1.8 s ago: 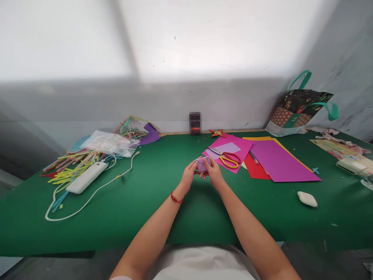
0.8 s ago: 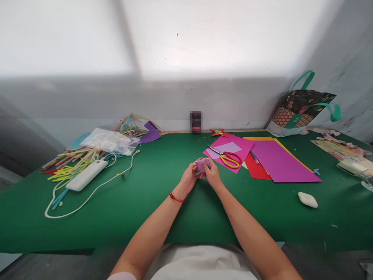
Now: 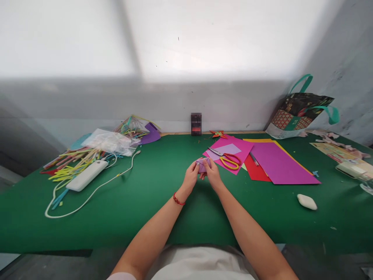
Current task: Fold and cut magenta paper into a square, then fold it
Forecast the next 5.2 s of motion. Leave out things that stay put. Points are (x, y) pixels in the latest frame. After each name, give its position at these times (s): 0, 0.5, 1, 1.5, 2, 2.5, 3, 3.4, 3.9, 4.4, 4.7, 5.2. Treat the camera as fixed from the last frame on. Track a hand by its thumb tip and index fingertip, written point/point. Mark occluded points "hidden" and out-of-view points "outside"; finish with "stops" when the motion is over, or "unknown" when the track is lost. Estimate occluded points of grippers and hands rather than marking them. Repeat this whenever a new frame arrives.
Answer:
left hand: (202, 163)/(205, 161) (195, 159)/(193, 171) (195, 159)/(195, 171) (204, 165)/(204, 161) (205, 170)/(205, 159) (206, 171)/(207, 159) (204, 167)/(207, 170) (204, 167)/(205, 172) (205, 167)/(204, 173) (206, 168)/(204, 172) (207, 168)/(205, 173) (203, 165)/(202, 174)
right hand: (203, 160)/(203, 163) (196, 165)/(199, 165) (196, 165)/(200, 165) (209, 156)/(206, 162) (206, 158)/(203, 166) (208, 158)/(206, 165) (207, 159)/(208, 166) (205, 160)/(207, 168) (205, 159)/(206, 168) (201, 162)/(202, 167) stops

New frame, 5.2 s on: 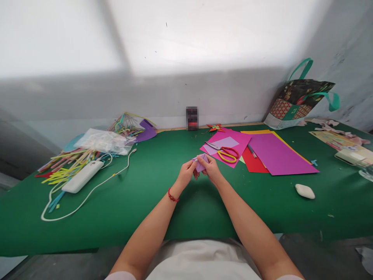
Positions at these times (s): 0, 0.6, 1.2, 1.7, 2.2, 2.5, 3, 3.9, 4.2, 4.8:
left hand: (198, 160)/(199, 170) (196, 158)/(201, 156) (191, 157)/(202, 154) (196, 158)/(202, 156) (195, 157)/(203, 154) (197, 159)/(203, 155) (196, 161)/(202, 158) (195, 160)/(200, 158) (195, 160)/(199, 159) (200, 164)/(201, 159)

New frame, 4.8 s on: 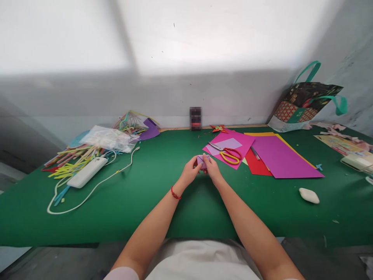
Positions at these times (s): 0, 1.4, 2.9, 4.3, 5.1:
small folded lilac origami: (202, 162) (198, 154) (201, 163) stops
left hand: (203, 164)/(204, 159) (199, 156)/(198, 164) (206, 163)/(199, 175) (196, 157)/(198, 172) (206, 165)/(202, 175)
right hand: (202, 153)/(202, 162) (203, 156)/(203, 151) (202, 154)/(206, 167) stops

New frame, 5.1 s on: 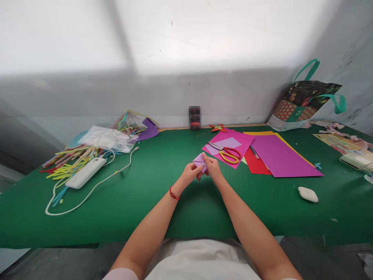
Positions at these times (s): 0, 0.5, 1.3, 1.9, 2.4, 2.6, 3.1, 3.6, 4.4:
small folded lilac origami: (199, 162) (199, 162) (194, 157) (191, 161) (188, 159) stops
red and yellow scissors: (226, 154) (226, 154) (226, 154) (226, 154) (223, 152) (223, 154) (224, 147) (243, 142) (275, 156)
lilac paper strip: (226, 144) (226, 144) (226, 144) (226, 144) (226, 144) (226, 144) (226, 144) (221, 142) (214, 141)
left hand: (206, 165)/(201, 175) (205, 166)/(203, 175) (192, 158)/(191, 155) (193, 165)/(189, 154) (211, 173)/(211, 162) (215, 176)/(214, 166) (225, 170)/(225, 159) (213, 153)/(213, 147) (208, 150)/(202, 142)
right hand: (202, 153)/(205, 166) (202, 153)/(204, 166) (201, 154)/(203, 162) (202, 158)/(203, 161) (229, 156)/(230, 152) (227, 161)/(226, 154) (227, 153)/(228, 147) (247, 148)/(248, 142) (244, 143)/(248, 140)

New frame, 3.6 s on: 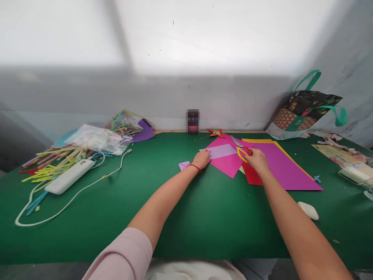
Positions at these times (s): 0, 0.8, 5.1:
red and yellow scissors: (242, 150) (263, 167) (263, 167)
lilac paper strip: (220, 151) (211, 148) hidden
left hand: (211, 160)/(211, 153) (205, 156)/(200, 147) unknown

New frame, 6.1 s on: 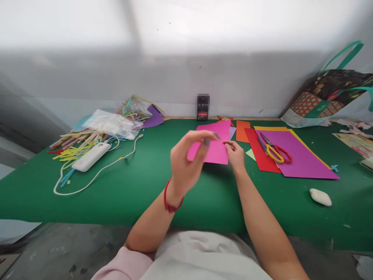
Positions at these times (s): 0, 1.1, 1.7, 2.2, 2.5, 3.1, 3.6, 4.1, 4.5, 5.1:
magenta paper sheet: (213, 146) (203, 145) (202, 146) (202, 148) (213, 145) (218, 141) (217, 137) (218, 134) (212, 139) (211, 140)
left hand: (202, 149)/(206, 141) (186, 149)/(182, 143) (184, 146)/(182, 146) (188, 154)/(190, 141) (197, 158)/(203, 144) (215, 154)/(211, 140) (209, 154)/(207, 144) (212, 153)/(209, 144) (202, 145)/(199, 140) (201, 145)/(200, 142)
right hand: (225, 145)/(222, 144) (215, 154)/(212, 154) (221, 153)/(217, 152) (221, 152)/(220, 154) (222, 144)/(224, 147) (225, 141)/(225, 143) (225, 141)/(230, 134) (216, 143)/(223, 134) (214, 144)/(218, 137) (213, 145)/(218, 139)

